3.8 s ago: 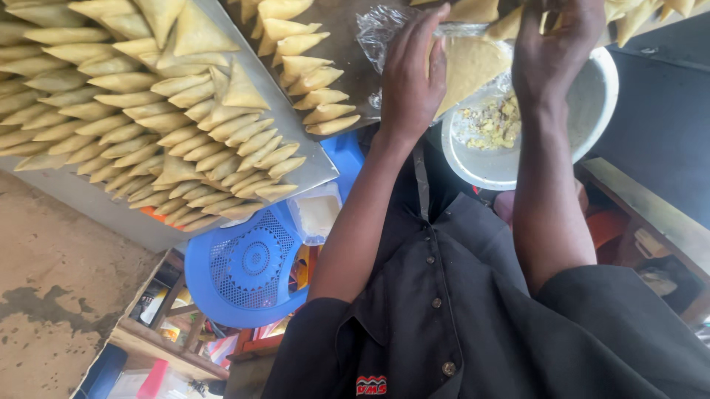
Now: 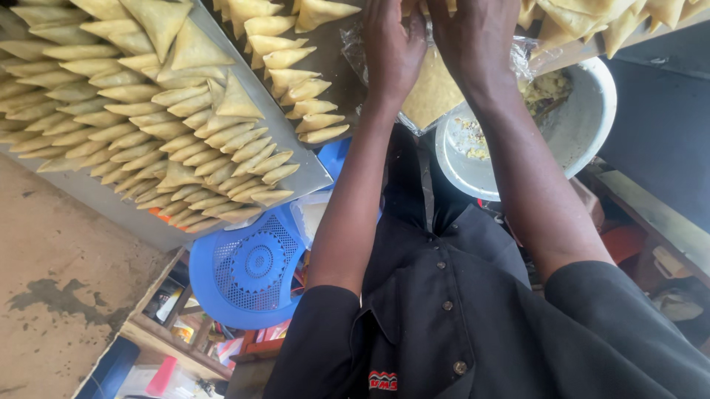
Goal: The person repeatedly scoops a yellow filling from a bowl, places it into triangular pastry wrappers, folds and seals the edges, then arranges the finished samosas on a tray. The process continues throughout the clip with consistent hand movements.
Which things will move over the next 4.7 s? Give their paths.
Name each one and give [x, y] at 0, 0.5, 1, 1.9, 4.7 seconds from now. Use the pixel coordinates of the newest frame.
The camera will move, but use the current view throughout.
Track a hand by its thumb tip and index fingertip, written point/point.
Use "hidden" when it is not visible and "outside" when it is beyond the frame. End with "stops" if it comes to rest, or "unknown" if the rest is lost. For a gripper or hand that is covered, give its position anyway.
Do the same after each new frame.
stack of pastry wrappers in clear plastic: [430, 86] [430, 86] [430, 86] [467, 68] [422, 81]
folded triangular samosa: hidden [409, 32] [372, 28] [358, 38] hidden
left hand: [419, 12]/outside [402, 53]/[391, 12] [343, 44]/[328, 21] [354, 50]/[328, 30] [312, 93]/[303, 89]

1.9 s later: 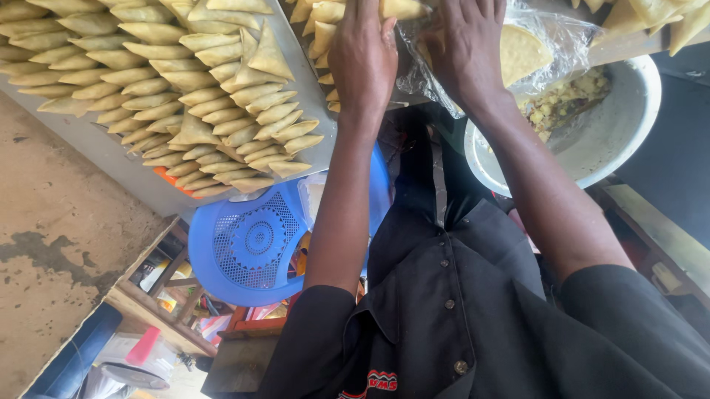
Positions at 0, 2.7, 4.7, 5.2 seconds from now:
stack of pastry wrappers in clear plastic: [510, 53] [462, 61] [534, 34] [534, 34]
left hand: [394, 20]/outside [344, 61]/[335, 55] outside [406, 75]/[395, 55]
right hand: [432, 38]/[436, 5] [384, 96]/[385, 46] unknown

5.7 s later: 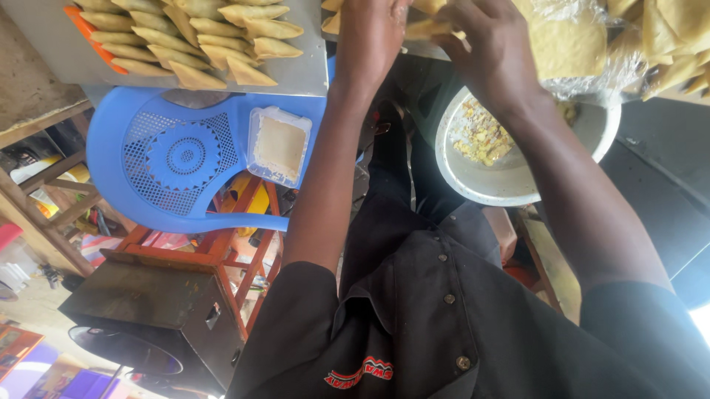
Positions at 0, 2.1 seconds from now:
folded triangular samosa: [427, 29] [409, 21]
right hand: [443, 32]/[448, 17] [457, 42]/[471, 14]

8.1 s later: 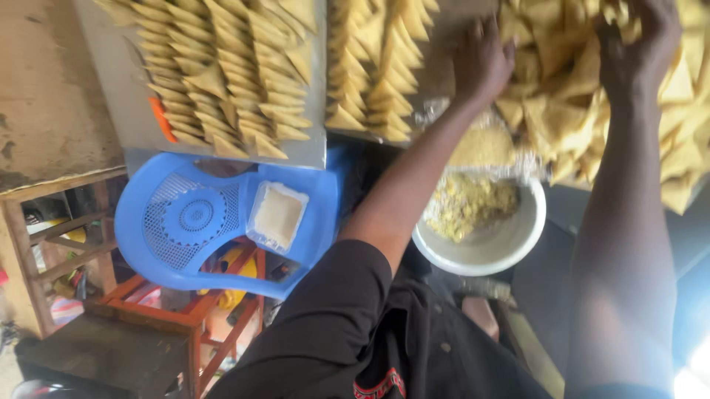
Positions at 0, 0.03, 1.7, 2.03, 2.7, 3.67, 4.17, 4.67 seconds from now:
folded triangular samosa: hidden hidden [341, 93] [346, 94] [324, 85] hidden hidden hidden
left hand: [507, 11]/outside [511, 6]/outside [341, 93]/[332, 93] [346, 93]/[332, 90] [318, 91]/[312, 80] [375, 93]/[371, 61] [352, 132]/[354, 122] [330, 137]/[309, 118]
right hand: [619, 2]/outside [619, 2]/outside [468, 109]/[472, 96] [497, 132]/[494, 109] [501, 97]/[506, 93] [406, 85]/[415, 68] unknown

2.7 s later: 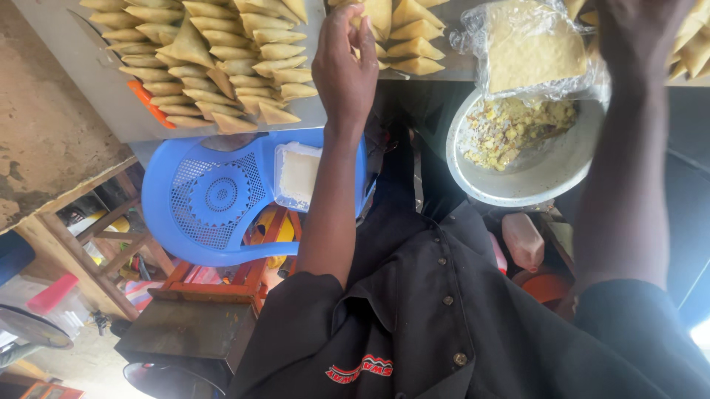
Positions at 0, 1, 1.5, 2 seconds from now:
left hand: [368, 25]/[360, 11] [434, 17]/outside [415, 72]/[417, 59] [389, 83]/[362, 62]

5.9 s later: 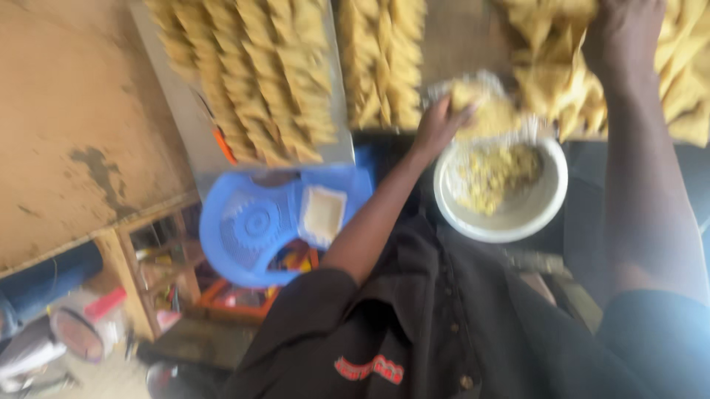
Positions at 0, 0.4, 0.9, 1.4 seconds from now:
folded triangular samosa: [464, 98] [347, 59] [353, 52] [355, 65]
folded triangular samosa: hidden hidden [402, 19] [366, 8]
left hand: [473, 102]/[473, 89] [352, 66]/[349, 60] [354, 65]/[346, 55] [359, 71]/[349, 67]
right hand: [591, 31]/[594, 6] [595, 23]/outside [401, 34]/[412, 15] [365, 18]/outside

